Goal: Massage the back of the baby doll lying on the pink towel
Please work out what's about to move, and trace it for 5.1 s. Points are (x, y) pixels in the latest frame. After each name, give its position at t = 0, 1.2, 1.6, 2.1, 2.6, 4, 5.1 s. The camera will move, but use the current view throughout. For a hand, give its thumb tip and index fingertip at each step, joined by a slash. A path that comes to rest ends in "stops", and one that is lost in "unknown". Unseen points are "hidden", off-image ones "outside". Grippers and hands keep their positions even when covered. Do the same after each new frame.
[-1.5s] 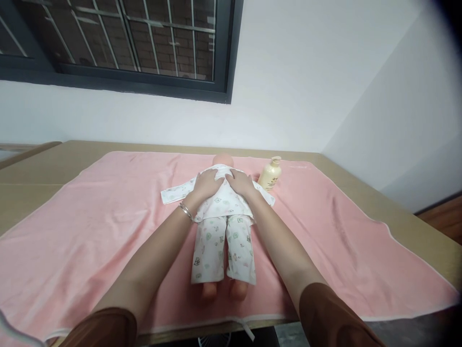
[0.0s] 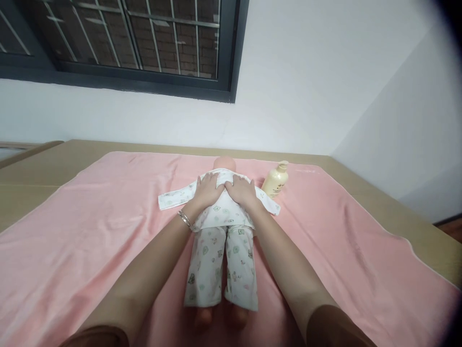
left hand: (222, 184)/(219, 174) (223, 184)/(221, 181) (222, 181)/(220, 177) (222, 184)/(221, 187) (223, 182)/(218, 175) (224, 182)/(219, 175) (210, 172)/(215, 175)
right hand: (228, 182)/(231, 179) (228, 183)/(228, 180) (230, 179)/(231, 180) (229, 185)/(228, 185) (229, 180)/(231, 176) (226, 182)/(230, 175) (216, 183)/(218, 173)

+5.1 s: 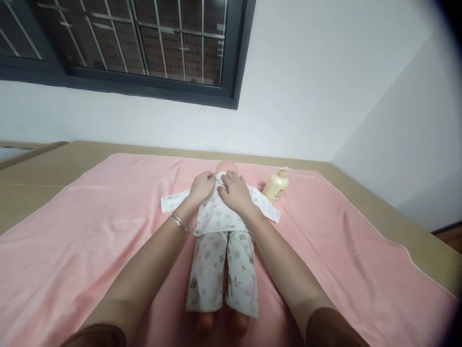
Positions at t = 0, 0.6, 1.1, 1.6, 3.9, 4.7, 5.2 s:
left hand: (213, 176)/(218, 179) (212, 167)/(218, 176) (239, 158)/(247, 163) (252, 161)/(267, 168) (216, 160)/(229, 162) (204, 170)/(216, 171) (202, 170)/(215, 172)
right hand: (219, 187)/(221, 177) (222, 185)/(223, 175) (282, 167)/(278, 149) (284, 176)/(278, 165) (210, 183)/(209, 160) (214, 194)/(208, 188) (218, 195)/(219, 182)

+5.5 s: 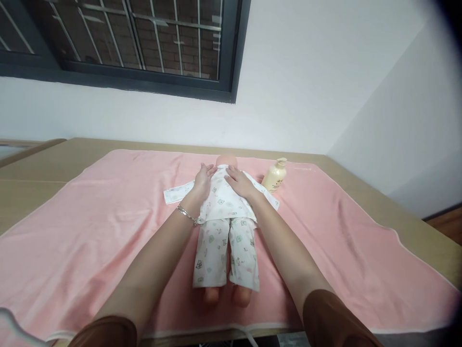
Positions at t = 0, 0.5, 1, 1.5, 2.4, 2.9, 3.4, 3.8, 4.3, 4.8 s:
left hand: (201, 163)/(214, 164) (201, 163)/(215, 164) (220, 177)/(225, 171) (229, 185)/(232, 180) (222, 176)/(216, 171) (229, 186)/(234, 179) (224, 179)/(224, 174) (224, 177)/(223, 171) stops
right hand: (225, 176)/(224, 170) (218, 180)/(218, 172) (226, 178)/(224, 184) (229, 189)/(227, 180) (233, 174)/(234, 173) (231, 185)/(230, 180) (231, 180)/(234, 175) (231, 175)/(232, 175) (226, 177)/(230, 171) (228, 175)/(231, 171)

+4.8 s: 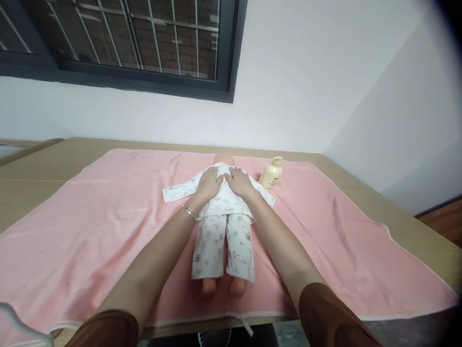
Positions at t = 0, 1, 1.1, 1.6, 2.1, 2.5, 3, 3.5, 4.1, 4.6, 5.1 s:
left hand: (221, 175)/(218, 169) (220, 176)/(216, 170) (220, 177)/(217, 170) (220, 177)/(218, 171) (222, 178)/(219, 172) (222, 178)/(219, 172) (223, 185)/(225, 180) (219, 178)/(217, 173) (222, 176)/(215, 168) (220, 173)/(218, 169) (223, 181)/(226, 175)
right hand: (226, 173)/(228, 169) (225, 175)/(226, 169) (225, 175)/(226, 169) (225, 175)/(225, 170) (227, 175)/(229, 171) (230, 175)/(227, 177) (228, 182)/(226, 185) (231, 175)/(230, 179) (227, 173)/(232, 168) (227, 174)/(226, 177) (228, 185)/(221, 185)

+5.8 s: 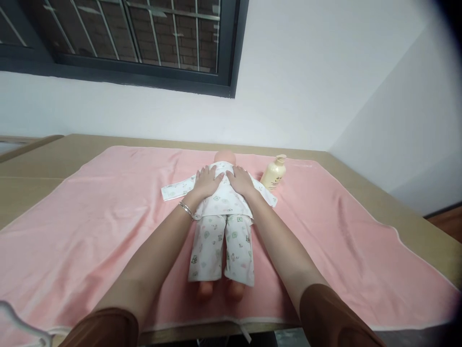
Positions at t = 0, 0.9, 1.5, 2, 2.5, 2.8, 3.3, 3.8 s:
left hand: (222, 173)/(215, 166) (222, 173)/(214, 166) (221, 177)/(219, 175) (223, 183)/(219, 173) (222, 173)/(217, 170) (219, 188)/(218, 188) (217, 172)/(213, 169) (223, 175)/(218, 169)
right hand: (227, 171)/(231, 169) (228, 171)/(232, 168) (226, 176)/(226, 179) (227, 179)/(228, 177) (227, 171)/(232, 167) (225, 185)/(225, 188) (229, 172)/(234, 167) (230, 170)/(229, 178)

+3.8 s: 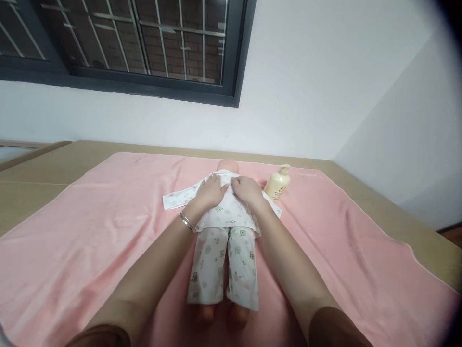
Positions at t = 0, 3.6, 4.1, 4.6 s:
left hand: (227, 184)/(221, 177) (230, 187)/(221, 176) (231, 187)/(222, 176) (252, 169)/(253, 166)

